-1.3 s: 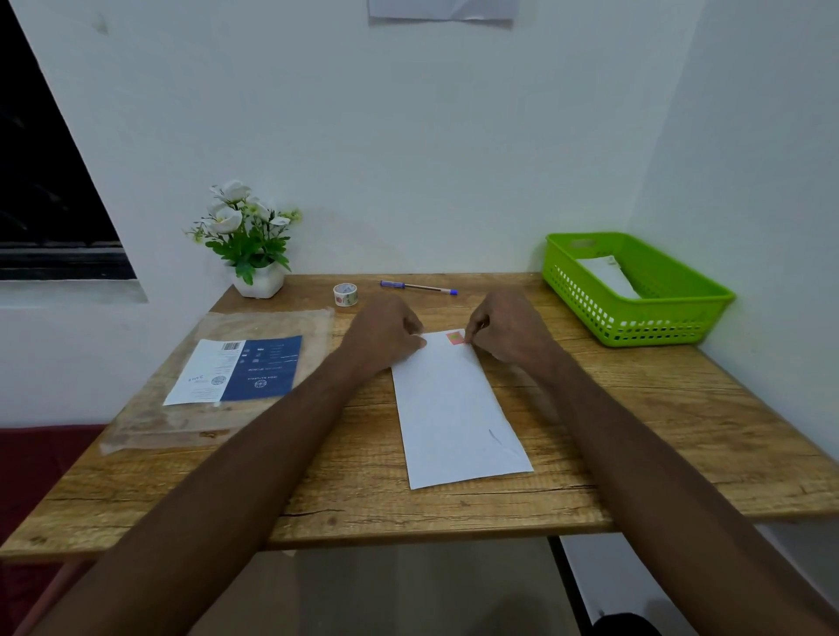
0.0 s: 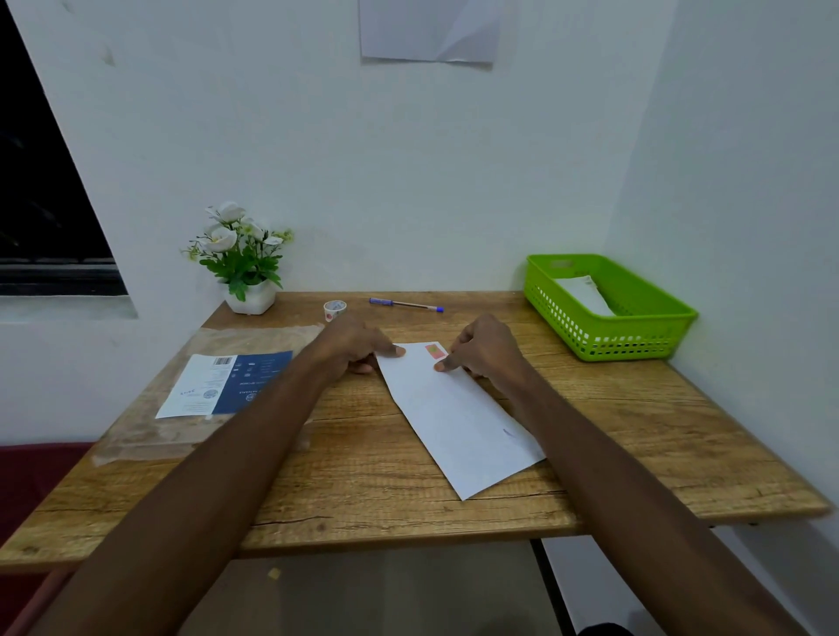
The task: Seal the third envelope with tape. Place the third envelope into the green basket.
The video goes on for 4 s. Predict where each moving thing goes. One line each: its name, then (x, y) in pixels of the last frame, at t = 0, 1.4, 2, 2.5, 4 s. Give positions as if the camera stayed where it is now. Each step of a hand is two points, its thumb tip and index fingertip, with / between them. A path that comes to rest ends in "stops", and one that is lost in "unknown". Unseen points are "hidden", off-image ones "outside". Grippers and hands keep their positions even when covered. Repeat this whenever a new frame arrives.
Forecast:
white envelope with an orange stamp: (455, 414) (571, 299) (613, 290) (602, 299) (595, 300)
left hand: (401, 356)/(388, 354) (528, 276)/(516, 278) (576, 287)/(564, 272) (574, 302)/(565, 278) (590, 293)/(570, 295)
right hand: (435, 373)/(457, 361) (621, 309)/(619, 304) (656, 293)/(663, 285) (637, 312)/(649, 289) (602, 311)/(610, 295)

